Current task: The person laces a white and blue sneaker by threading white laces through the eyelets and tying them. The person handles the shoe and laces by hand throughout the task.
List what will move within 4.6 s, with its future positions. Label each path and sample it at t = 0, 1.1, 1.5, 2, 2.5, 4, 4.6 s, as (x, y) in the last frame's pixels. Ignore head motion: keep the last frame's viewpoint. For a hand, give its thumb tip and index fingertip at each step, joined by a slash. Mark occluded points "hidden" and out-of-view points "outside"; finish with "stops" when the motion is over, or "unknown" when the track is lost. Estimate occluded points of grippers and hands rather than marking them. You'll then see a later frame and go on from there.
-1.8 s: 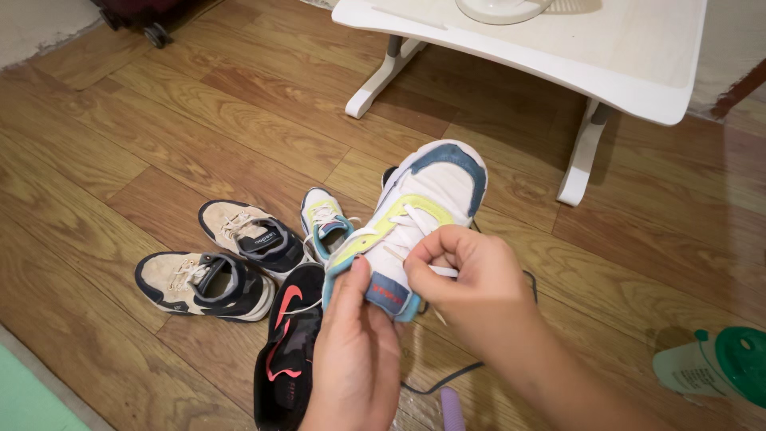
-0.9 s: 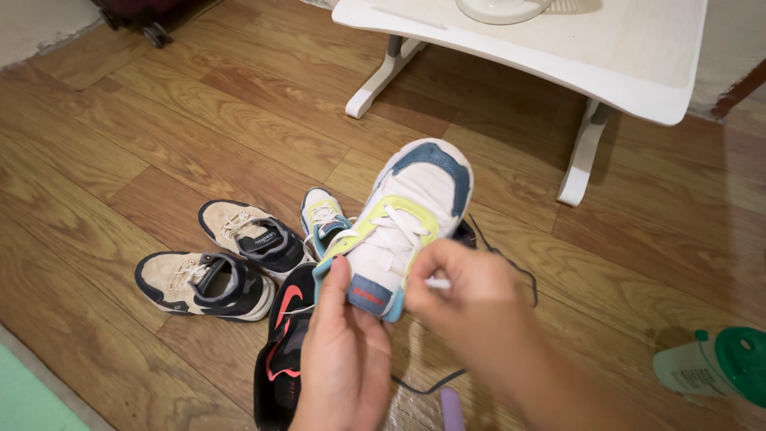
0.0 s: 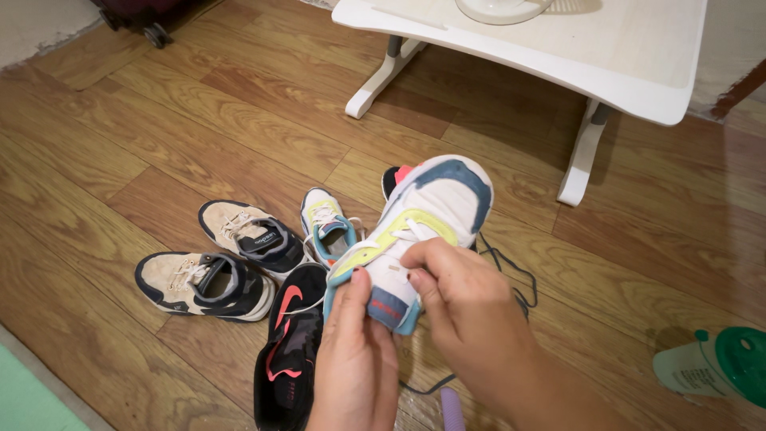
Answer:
white, blue and yellow sneaker: (413, 237) (408, 297) (400, 303) (401, 297) (396, 297) (404, 244) (418, 249)
white shoelace: (409, 249) (456, 193) (469, 199) (401, 252) (402, 264) (400, 244) (404, 261)
left hand: (353, 280)/(373, 256) (375, 310)/(391, 299) (364, 311)/(379, 300) (379, 305)/(388, 302) (373, 286)/(362, 266) (351, 288)/(361, 271) (375, 284)/(379, 264)
right hand: (412, 274)/(411, 269) (528, 32)/(520, 30) (532, 31)/(525, 43) (426, 242)/(418, 233) (426, 249)/(417, 245) (388, 275)/(388, 278) (393, 264)/(408, 259)

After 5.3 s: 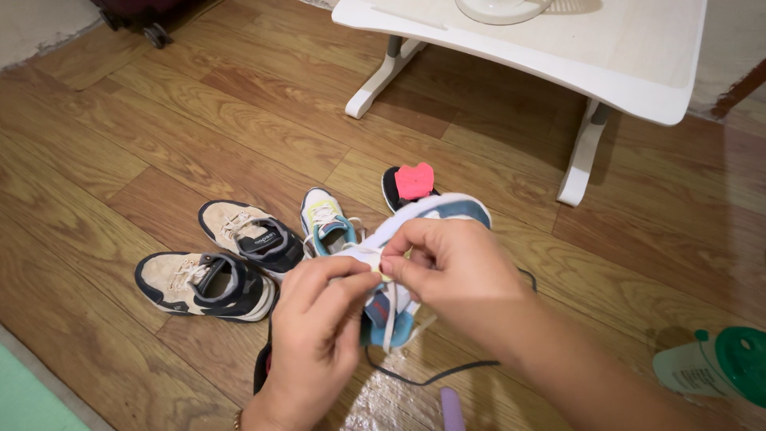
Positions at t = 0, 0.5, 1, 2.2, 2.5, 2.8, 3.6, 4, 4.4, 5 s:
white, blue and yellow sneaker: (407, 257) (410, 319) (405, 337) (404, 253) (403, 252) (397, 256) (392, 235) (388, 253) (394, 266) (406, 230)
white shoelace: (387, 273) (419, 199) (453, 174) (390, 256) (390, 259) (393, 292) (380, 247) (386, 262) (400, 317) (409, 246)
left hand: (361, 297)/(370, 280) (366, 324)/(382, 307) (363, 332)/(371, 321) (381, 285)/(379, 269) (377, 296)/(370, 299) (381, 317)/(395, 347) (370, 285)/(364, 281) (335, 274)/(332, 261) (384, 292)/(398, 226) (380, 225)/(377, 188)
right hand: (386, 263)/(387, 264) (494, 24)/(480, 42) outside (446, 294)/(454, 268) (459, 289)/(466, 265) (464, 286)/(465, 261) (452, 284)/(460, 259) (456, 275)/(450, 253) (424, 273)/(410, 248) (446, 261)/(456, 245)

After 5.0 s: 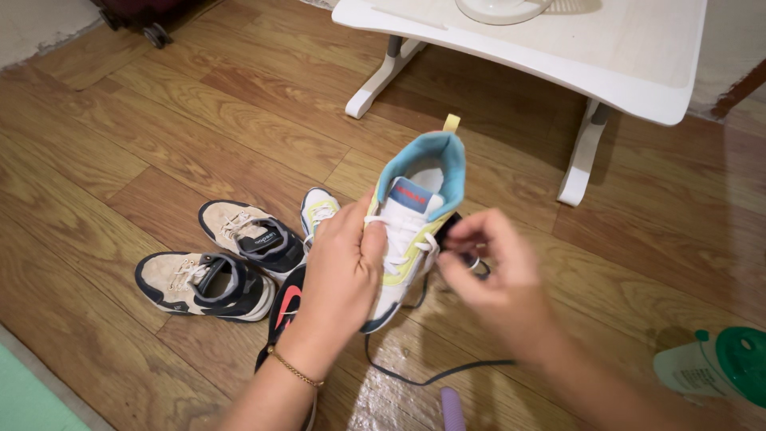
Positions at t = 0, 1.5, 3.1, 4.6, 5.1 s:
white, blue and yellow sneaker: (405, 230) (400, 233) (354, 230) stops
white shoelace: (407, 245) (415, 246) (433, 267) (474, 235) (503, 240)
left hand: (378, 224)/(375, 188) (380, 247)/(359, 202) (344, 235)/(322, 205) (348, 236)/(319, 198) (342, 236)/(317, 201)
right hand: (444, 260)/(454, 244) (435, 269)/(438, 250) (755, 203)/(743, 204) (586, 249)/(576, 253) (720, 263)/(715, 277)

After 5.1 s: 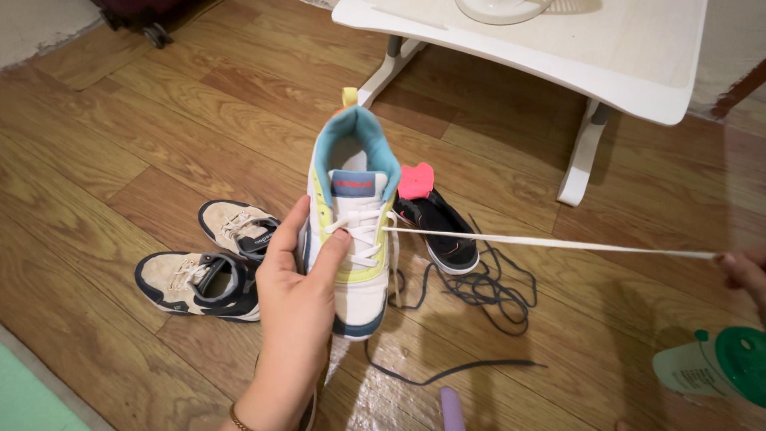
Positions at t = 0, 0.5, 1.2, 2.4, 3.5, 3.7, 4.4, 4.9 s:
white, blue and yellow sneaker: (354, 224) (356, 227) (368, 241) (375, 210) (403, 214) (415, 223) (407, 228) (404, 246)
white shoelace: (503, 239) (515, 244) (421, 235) (389, 216) (411, 231) (419, 234) (409, 238) (398, 249)
left hand: (341, 235)/(317, 200) (346, 231)/(322, 202) (355, 234)/(323, 198) (364, 222)/(331, 177) (395, 252)/(367, 193) (398, 243)/(378, 196) (387, 245)/(371, 196) (386, 256)/(376, 208)
right hand: (720, 263)/(715, 277) (717, 247)/(723, 255) (452, 250)/(445, 231) (400, 219)/(413, 217) (423, 232)/(431, 226) (429, 228)/(437, 227) (417, 239)/(421, 213) (416, 252)/(401, 234)

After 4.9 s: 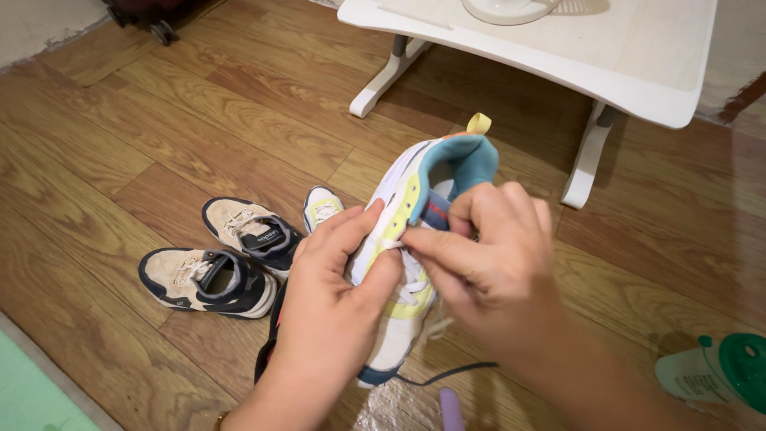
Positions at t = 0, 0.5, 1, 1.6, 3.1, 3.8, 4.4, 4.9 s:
white, blue and yellow sneaker: (409, 249) (409, 278) (395, 302) (405, 281) (400, 277) (399, 313) (373, 292) (370, 292)
white shoelace: (405, 251) (411, 273) (406, 294) (411, 281) (401, 275) (414, 257) (451, 238) (390, 286)
left hand: (391, 258)/(382, 210) (402, 270)/(406, 230) (394, 272)/(409, 243) (395, 265)/(390, 232) (384, 263)/(389, 231) (397, 307)/(395, 268) (370, 282)/(359, 248) (362, 277)/(357, 250)
right hand: (422, 255)/(407, 237) (432, 276)/(422, 262) (431, 294)/(427, 271) (420, 279)/(433, 273) (422, 264)/(398, 250) (447, 196)/(443, 192) (525, 107)/(517, 100) (396, 256)/(393, 246)

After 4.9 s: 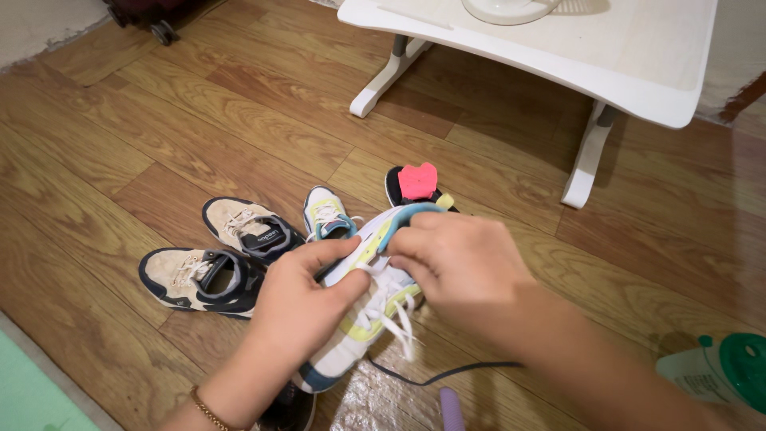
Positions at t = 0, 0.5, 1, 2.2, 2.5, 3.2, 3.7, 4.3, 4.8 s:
white, blue and yellow sneaker: (369, 293) (383, 294) (394, 311) (363, 253) (371, 253) (391, 289) (400, 307) (385, 276) (379, 254)
white shoelace: (389, 287) (425, 234) (455, 231) (377, 236) (382, 248) (411, 248) (427, 248) (396, 240) (394, 249)
left hand: (361, 278)/(356, 251) (374, 284)/(366, 251) (388, 291)/(388, 268) (342, 243)/(332, 217) (349, 247)/(336, 215) (383, 274)/(382, 242) (390, 297)/(390, 261) (371, 265)/(359, 235) (361, 250)/(342, 215)
right hand: (394, 258)/(392, 247) (487, 157)/(481, 162) (492, 158)/(488, 157) (382, 280)/(397, 254) (394, 273)/(398, 269) (437, 213)/(449, 207) (463, 184)/(479, 178) (403, 280)/(413, 278) (391, 289)/(408, 270)

